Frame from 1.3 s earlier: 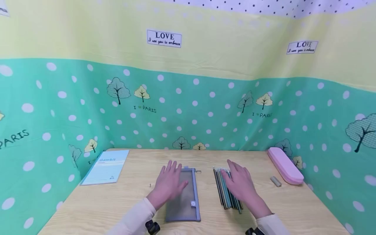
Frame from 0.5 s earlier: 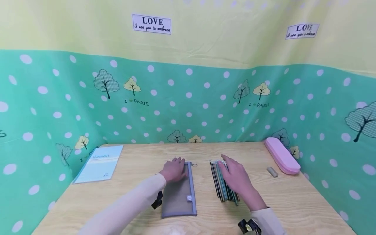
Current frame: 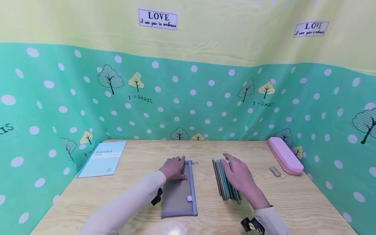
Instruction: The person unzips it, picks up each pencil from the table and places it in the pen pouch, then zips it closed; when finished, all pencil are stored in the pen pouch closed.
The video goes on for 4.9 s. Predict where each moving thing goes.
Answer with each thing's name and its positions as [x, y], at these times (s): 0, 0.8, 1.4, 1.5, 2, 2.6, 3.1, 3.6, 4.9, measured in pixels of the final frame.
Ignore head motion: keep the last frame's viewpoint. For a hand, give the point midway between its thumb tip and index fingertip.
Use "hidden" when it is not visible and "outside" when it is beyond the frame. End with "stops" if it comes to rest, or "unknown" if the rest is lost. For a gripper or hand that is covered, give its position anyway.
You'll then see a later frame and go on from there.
gray mesh zipper pouch: [179, 191] [176, 193] [176, 193] [175, 193] [180, 193] [179, 183] [177, 179] [183, 175] [183, 169]
left hand: [184, 168] [185, 162] [185, 161] [185, 161] [186, 162] [174, 154] [168, 152] [171, 147] [179, 167]
right hand: [221, 157] [198, 166] [189, 164] [190, 163] [193, 165] [195, 178] [204, 192] [204, 186] [191, 186]

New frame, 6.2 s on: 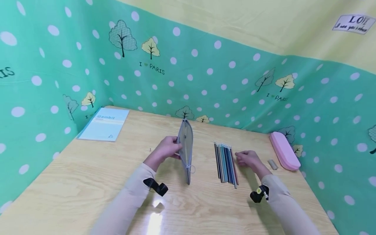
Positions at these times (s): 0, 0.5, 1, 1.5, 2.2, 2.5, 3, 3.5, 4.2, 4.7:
red pencil: [234, 166] [236, 167] [237, 167] [237, 155] [240, 148] [242, 147] [241, 148] [241, 148] [240, 149] [230, 149]
right hand: [235, 156] [234, 159] [235, 157] [239, 142] [248, 134] [250, 133] [249, 133] [247, 132] [246, 133] [235, 132]

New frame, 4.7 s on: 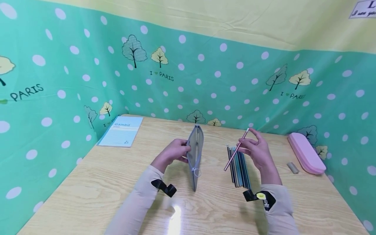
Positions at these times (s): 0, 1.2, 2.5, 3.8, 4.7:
red pencil: [237, 149] [212, 138] [203, 146] hidden hidden
right hand: [246, 134] [223, 123] [208, 129] [209, 133] [235, 137]

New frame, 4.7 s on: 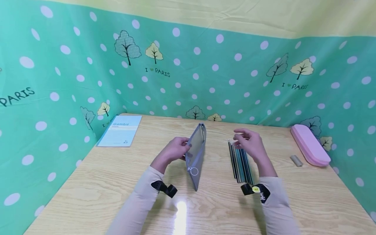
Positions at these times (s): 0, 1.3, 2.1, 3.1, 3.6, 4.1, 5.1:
light blue pencil: [249, 166] [249, 166] [249, 166] [241, 151] [235, 148] [226, 146] [208, 141]
right hand: [234, 133] [247, 156] [249, 152] [249, 132] [245, 129] [236, 126] [220, 123]

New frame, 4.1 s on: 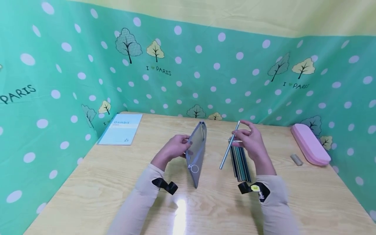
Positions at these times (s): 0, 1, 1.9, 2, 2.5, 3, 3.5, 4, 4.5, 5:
light blue pencil: [230, 145] [212, 141] [205, 140] [204, 141] [203, 142] [202, 141] [202, 140] [201, 143] hidden hidden
right hand: [237, 125] [221, 122] [215, 122] [213, 123] [209, 123] [208, 124] [206, 124] [206, 125] [205, 127] [201, 129]

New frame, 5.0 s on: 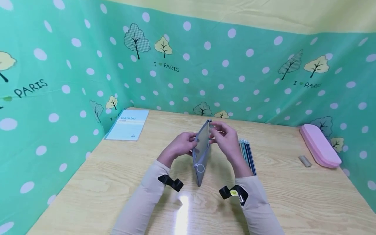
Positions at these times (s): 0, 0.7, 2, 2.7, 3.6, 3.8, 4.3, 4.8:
dark navy pencil: [253, 159] [253, 159] [253, 159] [252, 163] [254, 158] [251, 155] [235, 154] [239, 151]
right hand: [209, 127] [207, 128] [248, 148] [250, 153] [253, 144] [252, 138] [239, 136] [243, 130]

